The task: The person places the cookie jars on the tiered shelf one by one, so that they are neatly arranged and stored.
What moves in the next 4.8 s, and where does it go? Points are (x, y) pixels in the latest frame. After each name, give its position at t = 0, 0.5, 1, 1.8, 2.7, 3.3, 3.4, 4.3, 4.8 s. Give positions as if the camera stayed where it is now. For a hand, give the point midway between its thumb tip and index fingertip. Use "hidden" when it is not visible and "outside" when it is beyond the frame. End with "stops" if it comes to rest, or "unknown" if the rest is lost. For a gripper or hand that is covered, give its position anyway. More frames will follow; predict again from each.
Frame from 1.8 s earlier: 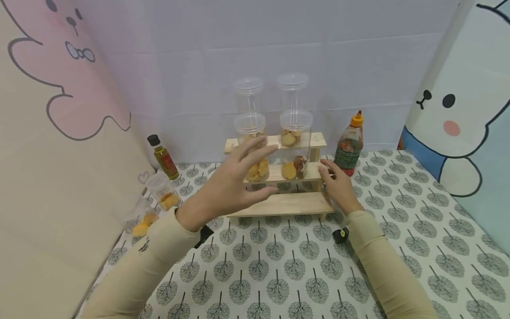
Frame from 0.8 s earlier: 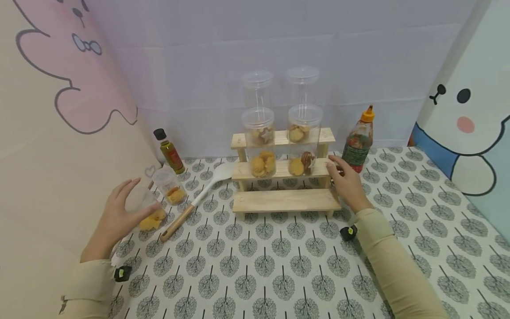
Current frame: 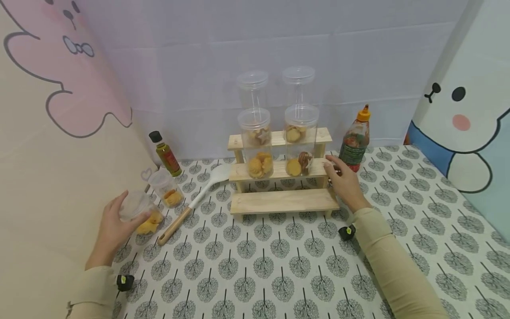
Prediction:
short clear jar of yellow cookies: (143, 214) (143, 214) (144, 214) (171, 197) (258, 190) stops
left hand: (135, 202) (137, 202) (136, 202) (171, 187) (263, 183) (267, 183) (267, 183) (247, 186) (183, 170)

